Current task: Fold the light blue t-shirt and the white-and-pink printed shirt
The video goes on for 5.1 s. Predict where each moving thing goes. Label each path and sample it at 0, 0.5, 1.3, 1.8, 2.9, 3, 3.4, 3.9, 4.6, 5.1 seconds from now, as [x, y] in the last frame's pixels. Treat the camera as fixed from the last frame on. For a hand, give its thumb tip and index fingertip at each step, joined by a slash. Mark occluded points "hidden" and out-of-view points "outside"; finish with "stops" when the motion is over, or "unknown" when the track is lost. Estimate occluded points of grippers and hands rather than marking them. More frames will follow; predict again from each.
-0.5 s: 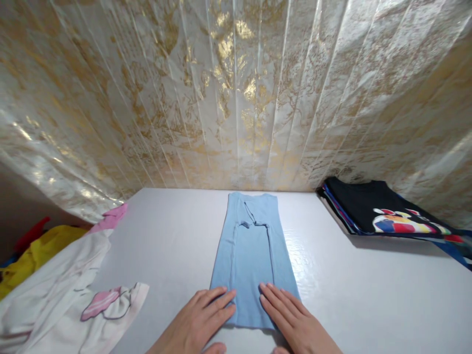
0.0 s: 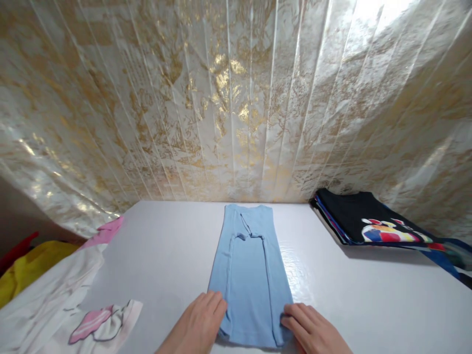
light blue t-shirt: [249, 273] [251, 283] [249, 253] [250, 250] [251, 253] [250, 251] [251, 249] [250, 249] [250, 254] [252, 258]
left hand: [208, 327]/[223, 322] [222, 286]/[218, 292] [220, 226]/[221, 219] [245, 258]/[249, 242] [270, 219]/[269, 215] [272, 217]/[268, 217] [274, 220]/[271, 223] [269, 217]/[272, 220] [274, 222]/[278, 221] [276, 228]/[281, 224]
right hand: [295, 329]/[284, 331] [293, 281]/[279, 277] [274, 224]/[272, 216] [273, 227]/[271, 218] [282, 267]/[274, 257] [283, 267]/[274, 257] [284, 265]/[275, 258] [284, 265]/[273, 261] [286, 278]/[269, 268] [293, 256]/[286, 253]

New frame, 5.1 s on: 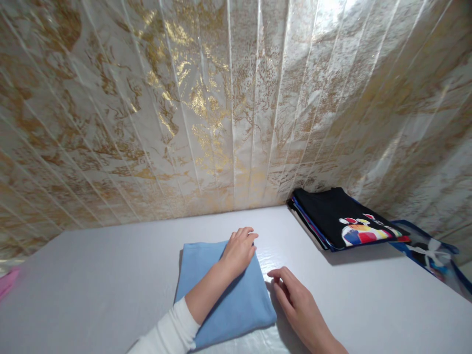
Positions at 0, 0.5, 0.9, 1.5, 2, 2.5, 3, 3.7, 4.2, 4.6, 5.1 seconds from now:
light blue t-shirt: [226, 293] [221, 291] [221, 291] [216, 290] [216, 293] [220, 291] [220, 291] [220, 291] [220, 291] [217, 292] [214, 302]
left hand: [253, 247]/[260, 239] [225, 314]/[235, 280] [175, 348]/[182, 310] [169, 351]/[180, 330] [156, 350]/[169, 311] [192, 350]/[194, 305] [204, 305]/[207, 273] [202, 265]/[199, 244] [189, 275]/[182, 258] [187, 290]/[184, 292] [176, 286]/[191, 278]
right hand: [275, 285]/[267, 281] [271, 307]/[260, 288] [219, 253]/[209, 249] [183, 247]/[185, 251] [195, 259]/[186, 250] [206, 287]/[209, 260] [220, 289]/[225, 261] [258, 241]/[260, 228] [277, 239]/[277, 225] [214, 273]/[217, 250] [195, 267]/[193, 265]

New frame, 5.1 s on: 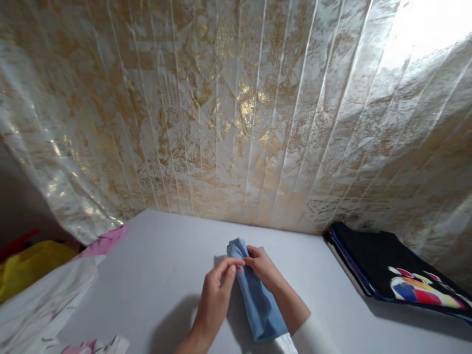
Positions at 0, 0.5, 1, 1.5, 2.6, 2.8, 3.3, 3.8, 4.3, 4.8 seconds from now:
light blue t-shirt: [256, 292] [264, 292] [273, 303] [268, 303] [255, 296] stops
left hand: [234, 265]/[241, 265] [212, 257]/[210, 245] [250, 312]/[250, 282] [262, 308]/[262, 279] [279, 255]/[280, 256] [278, 252]/[280, 253] [276, 250]/[282, 254] [273, 251]/[280, 254] [279, 255]/[282, 254] [277, 257]/[283, 253]
right hand: [241, 260]/[239, 259] [292, 265]/[288, 253] [306, 280]/[298, 267] [265, 298]/[269, 275] [301, 312]/[297, 316] [302, 309]/[299, 311] [306, 304]/[300, 311] [299, 302]/[294, 309] [297, 321]/[293, 313] [299, 301]/[291, 292]

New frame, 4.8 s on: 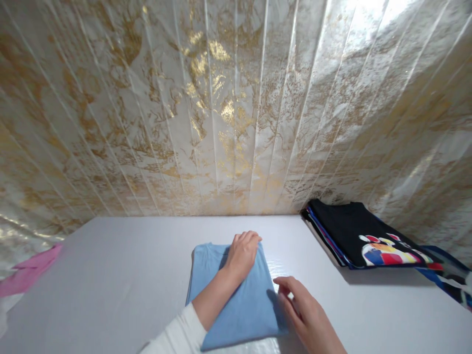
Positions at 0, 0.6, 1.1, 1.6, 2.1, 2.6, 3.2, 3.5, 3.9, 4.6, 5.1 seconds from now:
light blue t-shirt: [236, 294] [233, 289] [226, 292] stops
left hand: [256, 247]/[262, 242] [227, 315]/[232, 280] [184, 321]/[185, 320] [182, 314]/[184, 320] [178, 321]/[187, 304] [172, 326]/[185, 310] [219, 279]/[216, 256] [218, 282]/[212, 255] [217, 271]/[212, 253] [219, 282]/[217, 257] [215, 284]/[214, 259]
right hand: [280, 292]/[271, 283] [248, 269]/[247, 249] [196, 249]/[192, 247] [198, 239]/[200, 246] [198, 242]/[199, 248] [196, 247]/[195, 246] [227, 290]/[230, 263] [228, 290]/[231, 262] [237, 268]/[241, 247] [234, 270]/[237, 249] [236, 273]/[239, 250]

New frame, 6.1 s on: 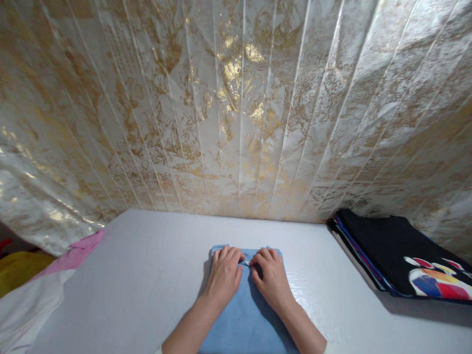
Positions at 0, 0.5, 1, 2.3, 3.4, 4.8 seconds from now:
left hand: [239, 265]/[245, 263] [240, 262]/[246, 264] [233, 270]/[235, 250] [199, 327]/[199, 337] [192, 337]/[206, 331] [213, 337]/[210, 297]
right hand: [258, 266]/[251, 266] [257, 266]/[247, 262] [260, 267]/[248, 252] [219, 247]/[215, 247] [215, 250]/[214, 247] [218, 244]/[214, 237]

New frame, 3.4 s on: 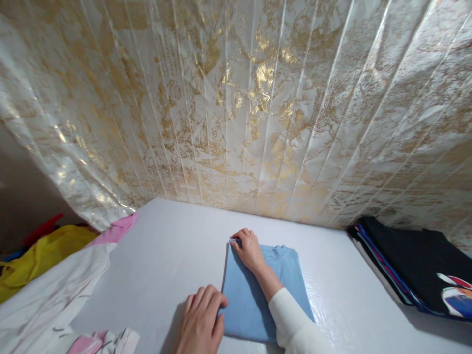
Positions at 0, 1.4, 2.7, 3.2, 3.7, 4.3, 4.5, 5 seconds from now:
left hand: [214, 313]/[226, 311] [233, 317]/[232, 281] [265, 321]/[273, 287] unknown
right hand: [233, 242]/[232, 239] [236, 237]/[232, 230] [301, 259]/[296, 255] [289, 249]/[287, 252] [296, 246]/[295, 249] [292, 255]/[290, 251] [292, 254]/[291, 253] [292, 250]/[291, 250]

